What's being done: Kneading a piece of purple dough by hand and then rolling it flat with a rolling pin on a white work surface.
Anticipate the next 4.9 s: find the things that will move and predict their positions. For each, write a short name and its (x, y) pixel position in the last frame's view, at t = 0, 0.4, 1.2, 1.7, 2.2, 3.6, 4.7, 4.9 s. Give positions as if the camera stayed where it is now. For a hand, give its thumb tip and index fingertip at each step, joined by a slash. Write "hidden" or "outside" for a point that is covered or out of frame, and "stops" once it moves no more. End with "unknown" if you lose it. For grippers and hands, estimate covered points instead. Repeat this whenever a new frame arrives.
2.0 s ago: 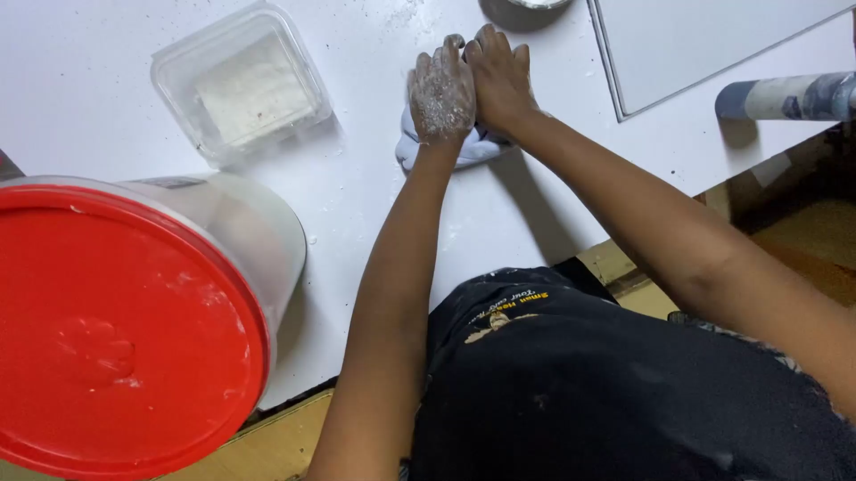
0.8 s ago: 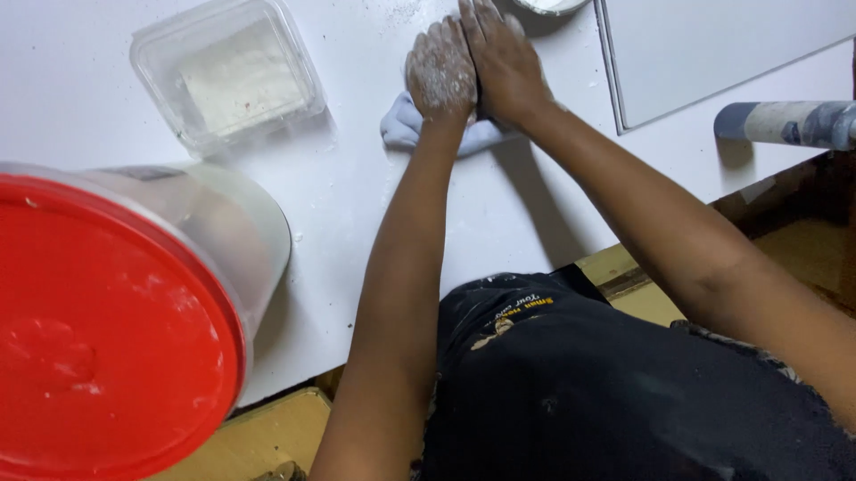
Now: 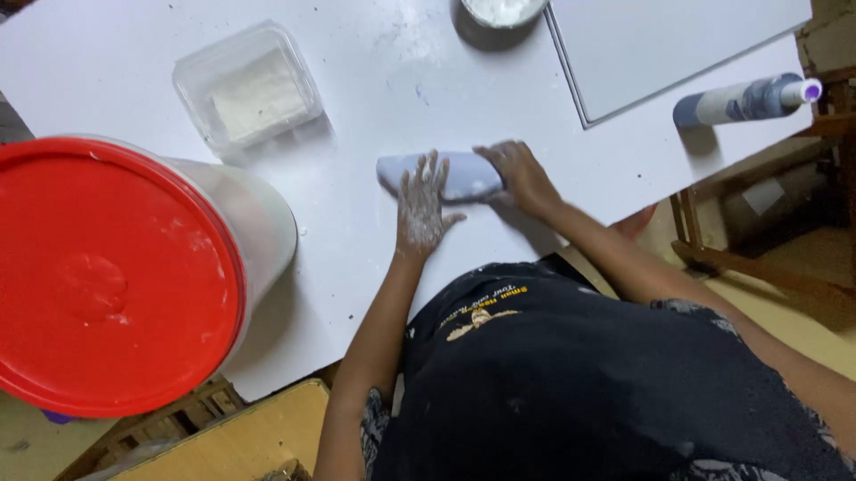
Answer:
purple dough: (444, 176) (456, 174) (431, 169) (447, 179) (465, 175) (534, 190) (561, 167) (486, 205)
left hand: (465, 216)/(446, 159) (458, 180)/(439, 129) (452, 180)/(403, 114) (468, 187)/(434, 155) (443, 167)/(478, 143) (386, 232)/(338, 211) (426, 174)/(383, 129) (480, 219)/(475, 169)
right hand: (488, 202)/(478, 148) (457, 126)/(471, 141) (397, 111)/(401, 108) (428, 158)/(423, 133) (469, 173)/(475, 140) (529, 223)/(553, 160) (547, 196)/(583, 145) (495, 176)/(487, 170)

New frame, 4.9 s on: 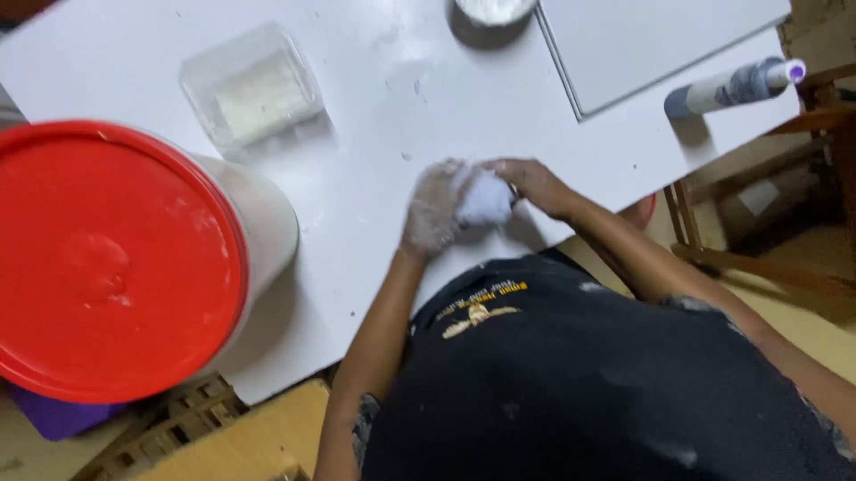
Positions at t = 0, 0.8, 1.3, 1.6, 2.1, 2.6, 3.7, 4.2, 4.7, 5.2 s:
purple dough: (481, 196) (448, 171) (458, 189) (429, 120) (425, 157) (436, 168) (446, 184) (459, 147) (444, 186) (416, 144)
left hand: (476, 212)/(470, 162) (481, 187)/(431, 143) (474, 228)/(445, 191) (450, 155)/(394, 97) (444, 184)/(435, 167) (455, 149)/(443, 138) (470, 221)/(460, 175) (474, 165)/(442, 108) (465, 213)/(441, 173) (429, 135)/(390, 71)
right hand: (489, 164)/(481, 161) (422, 110)/(418, 138) (431, 221)/(418, 201) (372, 114)/(378, 110) (424, 153)/(411, 122) (458, 165)/(456, 144) (490, 218)/(483, 194) (463, 85)/(454, 85) (440, 177)/(432, 170) (382, 77)/(393, 82)

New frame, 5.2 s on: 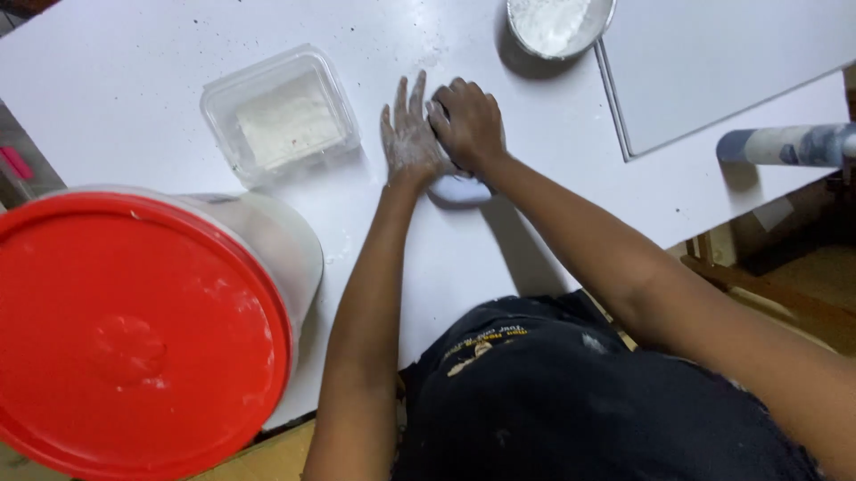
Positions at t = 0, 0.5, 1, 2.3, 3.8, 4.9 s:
purple dough: (457, 174) (475, 218) (467, 159) (453, 148) (493, 214) (482, 160)
left hand: (470, 162)/(433, 90) (495, 246)/(493, 231) (480, 95)/(466, 81) (467, 77)/(456, 64) (476, 207)/(477, 166) (501, 165)/(482, 105)
right hand: (430, 105)/(438, 107) (488, 251)/(481, 198) (470, 111)/(468, 86) (477, 89)/(470, 59) (498, 188)/(481, 200) (465, 70)/(448, 94)

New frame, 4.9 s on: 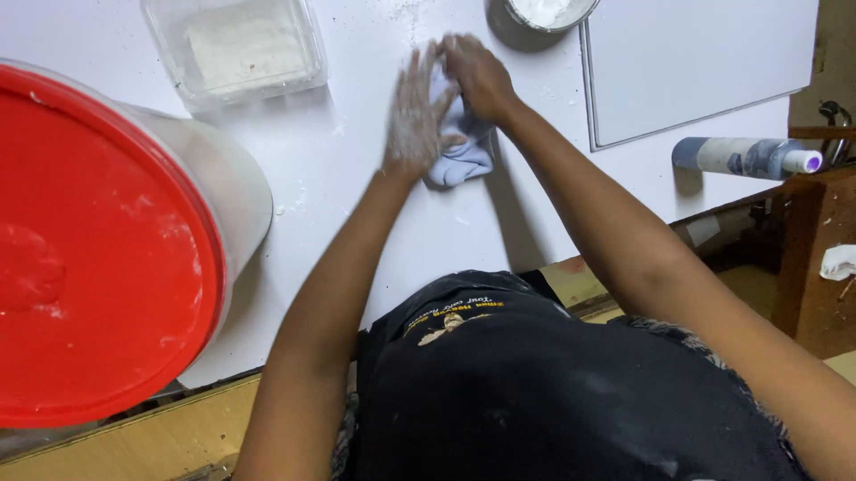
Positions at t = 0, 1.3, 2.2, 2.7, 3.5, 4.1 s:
purple dough: (457, 134) (461, 139) (438, 104) (455, 185) (461, 148) (437, 167)
left hand: (476, 143)/(464, 77) (488, 48)/(465, 54) (482, 24)/outside (459, 244)/(448, 198) (491, 168)/(460, 116) (438, 142)/(426, 97)
right hand: (453, 29)/(432, 57) (476, 151)/(490, 107) (460, 64)/outside (492, 233)/(492, 199) (500, 101)/(473, 117) (411, 155)/(397, 130)

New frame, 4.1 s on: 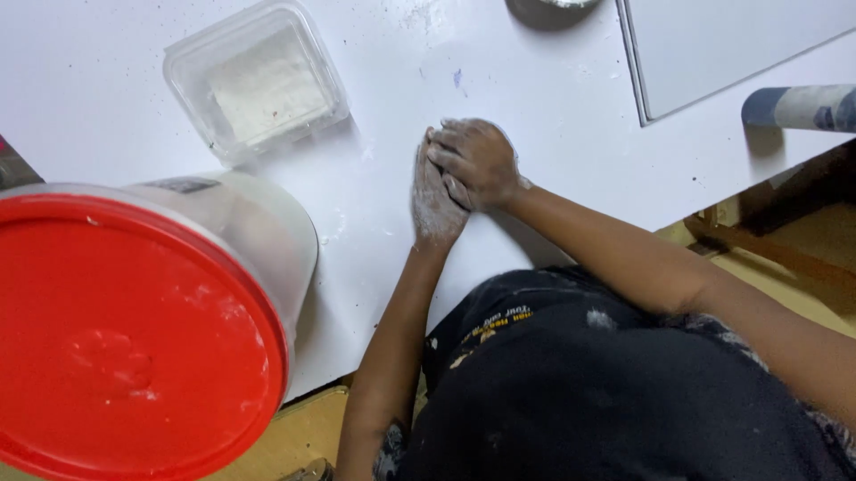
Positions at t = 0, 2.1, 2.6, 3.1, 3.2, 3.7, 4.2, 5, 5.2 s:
purple dough: (471, 171) (481, 175) (487, 171) (487, 171) (487, 171) (547, 172) (654, 163) (452, 157) (445, 130)
plastic bucket with red lid: (140, 327) (140, 327) (167, 303) (138, 282) (129, 289) (137, 283) stops
flat grey-white boards: (733, 40) (733, 40) (733, 40) (733, 40) (733, 40) (733, 40) (733, 40) outside outside
left hand: (469, 151)/(451, 107) (509, 246)/(494, 209) (327, 312)/(271, 351) (288, 297)/(233, 338) (302, 305)/(246, 334) (478, 220)/(426, 191) (566, 210)/(575, 168) (502, 88)/(467, 41) (458, 36)/outside

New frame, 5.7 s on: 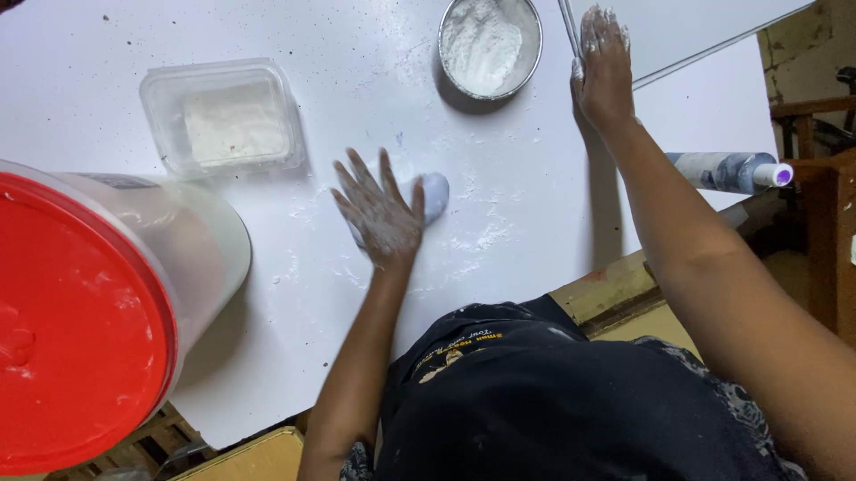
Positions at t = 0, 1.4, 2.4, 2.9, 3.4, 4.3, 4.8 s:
purple dough: (404, 207) (431, 241) (476, 213) (434, 228) (438, 264) (435, 221) (437, 237)
white rolling pin: outside outside outside (298, 422) (436, 298) (426, 186) (439, 242)
flat grey-white boards: (669, 27) hidden (649, 62) stops
left hand: (422, 179)/(377, 147) outside unknown
right hand: (580, 62)/(588, 19) (443, 276)/(412, 217) (389, 276)/(383, 236) (462, 248)/(457, 208) (526, 254)/(525, 241) (501, 83)/(517, 45) (533, 191)/(529, 160)

